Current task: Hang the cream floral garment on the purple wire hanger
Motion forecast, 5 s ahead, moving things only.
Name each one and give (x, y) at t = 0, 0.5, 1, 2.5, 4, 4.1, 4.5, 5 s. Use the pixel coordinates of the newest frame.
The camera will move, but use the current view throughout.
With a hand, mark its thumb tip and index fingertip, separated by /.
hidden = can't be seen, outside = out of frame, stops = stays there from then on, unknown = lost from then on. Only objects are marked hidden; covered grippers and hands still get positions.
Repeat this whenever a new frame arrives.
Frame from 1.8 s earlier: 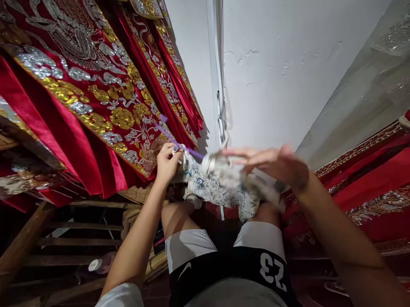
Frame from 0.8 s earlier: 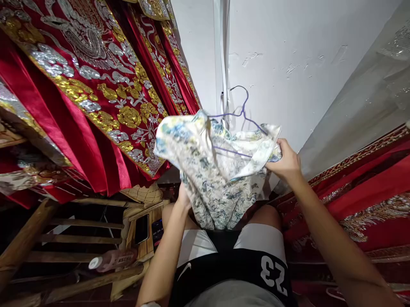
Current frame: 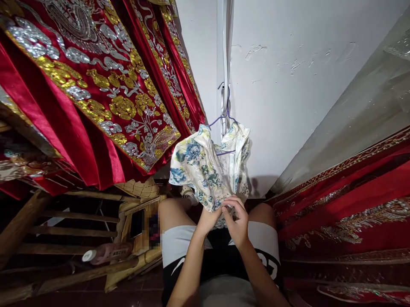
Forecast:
cream floral garment: (211, 171) (213, 172) (219, 166) (220, 163) (232, 217) (234, 220) (223, 191) (215, 186)
left hand: (227, 204)/(223, 193) (221, 206)/(216, 195) (223, 207)/(224, 198) (203, 125)/(204, 130) (221, 189)/(233, 188) (227, 201)/(232, 208) (201, 202)/(193, 199) (189, 183)/(187, 182)
right hand: (225, 206)/(222, 204) (228, 201)/(235, 214) (227, 203)/(225, 213) (225, 156)/(225, 163) unknown

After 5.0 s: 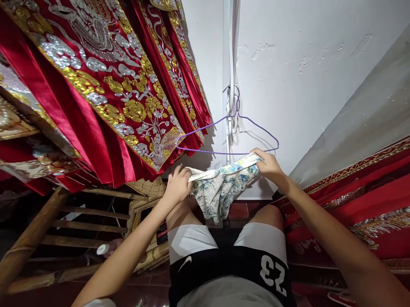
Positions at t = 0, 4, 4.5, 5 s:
cream floral garment: (221, 185) (200, 159) (231, 179) (225, 174)
right hand: (257, 162)/(249, 158) (253, 224)/(236, 204) (253, 202)/(246, 217) (236, 210)/(238, 213)

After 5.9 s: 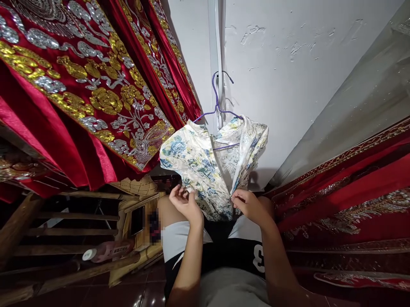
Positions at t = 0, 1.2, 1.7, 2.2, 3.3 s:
cream floral garment: (213, 168) (218, 160) (215, 157) (223, 167) (236, 210)
left hand: (194, 189)/(182, 186) (222, 180)/(226, 175) (198, 124)/(200, 127) (179, 175)/(181, 173) (231, 198)/(221, 208)
right hand: (233, 200)/(235, 205) (225, 139)/(225, 144) (221, 152)/(223, 158) (234, 185)/(240, 193) (236, 207)/(246, 204)

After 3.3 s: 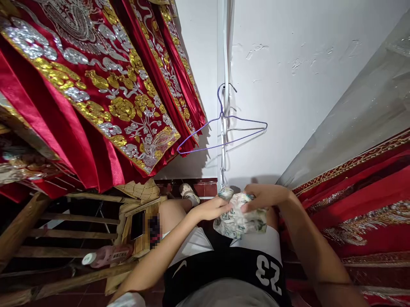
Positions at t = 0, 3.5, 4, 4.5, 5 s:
cream floral garment: (240, 217) (234, 177) (163, 229) (216, 151) (221, 170)
purple wire hanger: (222, 131) (176, 147) (171, 191) (244, 113) (231, 132)
left hand: (235, 205)/(224, 215) (188, 155)/(186, 152) (207, 164)/(210, 161) (181, 163)/(193, 157) (220, 197)/(214, 184)
right hand: (240, 214)/(250, 211) (299, 165)/(250, 162) (221, 183)/(215, 153) (262, 150)/(274, 126) (241, 178)/(239, 164)

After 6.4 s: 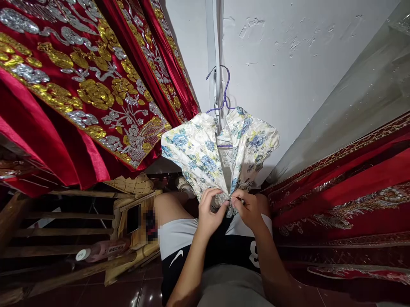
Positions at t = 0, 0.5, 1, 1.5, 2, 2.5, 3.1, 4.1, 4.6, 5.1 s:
cream floral garment: (220, 156) (220, 154) (219, 153) (220, 154) (217, 156) (221, 154) (221, 152) (216, 152) (234, 177) (221, 198)
left hand: (224, 200)/(222, 194) (226, 197)/(226, 199) (225, 198)/(225, 198) (225, 198)/(225, 200) (224, 200)/(224, 203) (224, 202)/(224, 206) (229, 185)/(228, 191) (146, 133)/(155, 136) (196, 171)/(196, 174) (225, 181)/(225, 181)
right hand: (233, 198)/(234, 207) (228, 198)/(228, 206) (228, 196)/(228, 205) (228, 188)/(227, 195) (230, 165)/(231, 172) (230, 140)/(227, 144) (239, 144)/(233, 148) (233, 165)/(235, 172) (253, 181)/(260, 192) (232, 178)/(219, 189)

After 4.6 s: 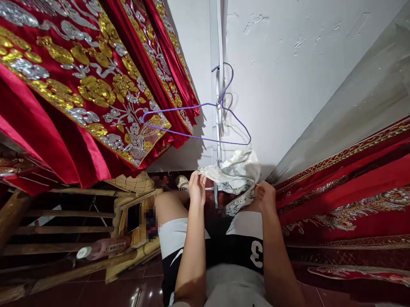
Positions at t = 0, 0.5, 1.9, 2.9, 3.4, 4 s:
cream floral garment: (236, 177) (223, 198) (228, 174) (222, 177) (240, 162) (229, 162)
purple wire hanger: (205, 122) (205, 122) (205, 122) (235, 126) (227, 118) (225, 119)
left hand: (198, 170)/(198, 174) (227, 181)/(228, 182) (171, 163)/(172, 169) (185, 132)/(193, 124) (187, 120)/(186, 116) (185, 122)/(181, 135)
right hand: (256, 182)/(263, 192) (234, 178)/(221, 189) (258, 151)/(254, 151) (257, 154)/(256, 134) (270, 129)/(261, 134) (281, 133)/(258, 133)

